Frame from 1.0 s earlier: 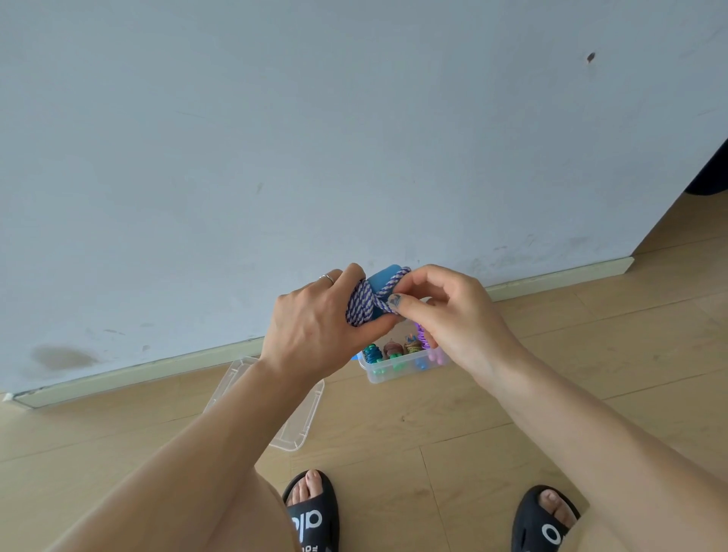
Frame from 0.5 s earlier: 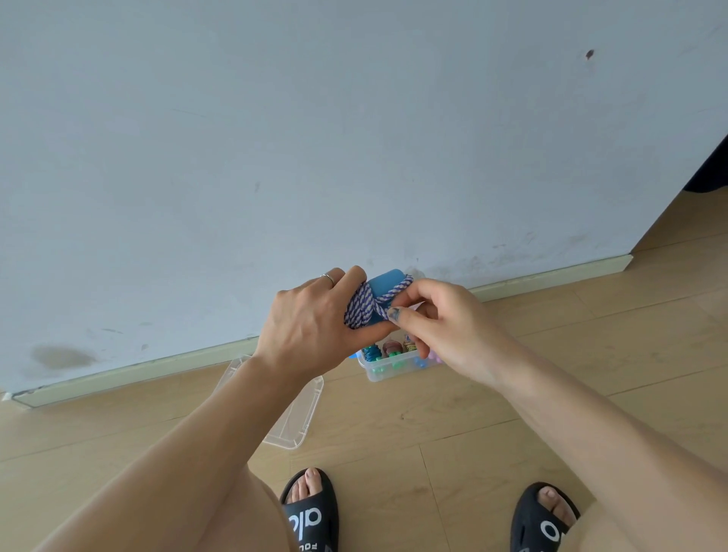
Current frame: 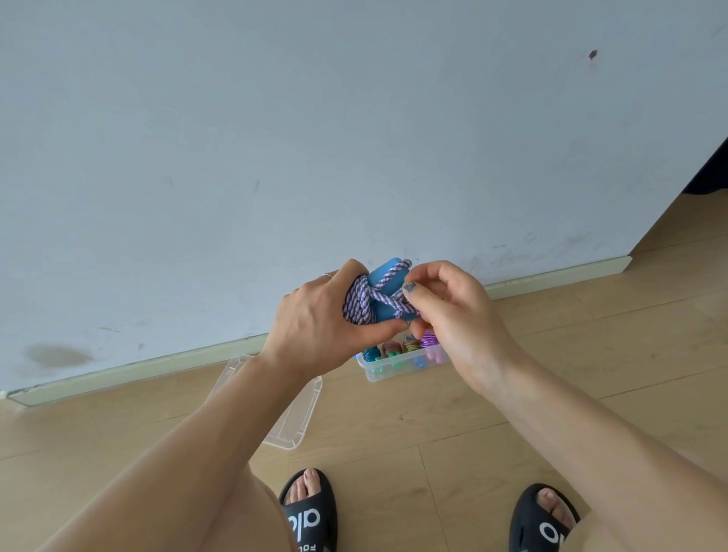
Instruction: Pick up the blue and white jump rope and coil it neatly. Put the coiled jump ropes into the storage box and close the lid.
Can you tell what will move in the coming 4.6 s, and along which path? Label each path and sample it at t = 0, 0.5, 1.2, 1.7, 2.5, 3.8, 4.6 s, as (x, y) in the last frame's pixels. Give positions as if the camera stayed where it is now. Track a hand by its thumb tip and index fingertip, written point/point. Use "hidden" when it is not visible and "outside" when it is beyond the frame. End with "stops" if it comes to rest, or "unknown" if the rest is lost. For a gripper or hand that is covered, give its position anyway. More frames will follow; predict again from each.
blue and white jump rope: (364, 299) (363, 297) (385, 298) (399, 301) (382, 332) (387, 335) (387, 335)
clear plastic lid with blue handle: (270, 402) (270, 402) (270, 402) (270, 402) (270, 402) (272, 364) (390, 304)
left hand: (404, 319)/(363, 291) (390, 295)/(370, 286) (400, 289)/(393, 290) (405, 277)/(399, 293) (372, 321)/(372, 333) (305, 351)/(300, 355) (324, 289)/(325, 291)
right hand: (407, 288)/(406, 284) (403, 283)/(395, 274) (442, 257)/(458, 268) (418, 262)/(424, 285) (388, 315)/(391, 324) (328, 338)/(329, 358) (440, 307)/(446, 316)

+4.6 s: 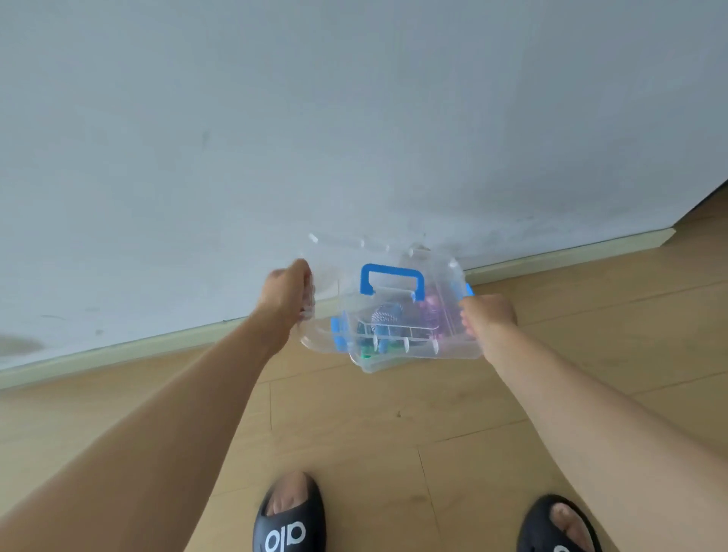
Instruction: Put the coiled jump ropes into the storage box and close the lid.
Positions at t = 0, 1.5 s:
clear plastic lid with blue handle: (389, 299) (404, 312)
left hand: (304, 284)/(304, 288) (342, 320)/(340, 323)
right hand: (452, 301)/(458, 310) (466, 297)/(464, 291)

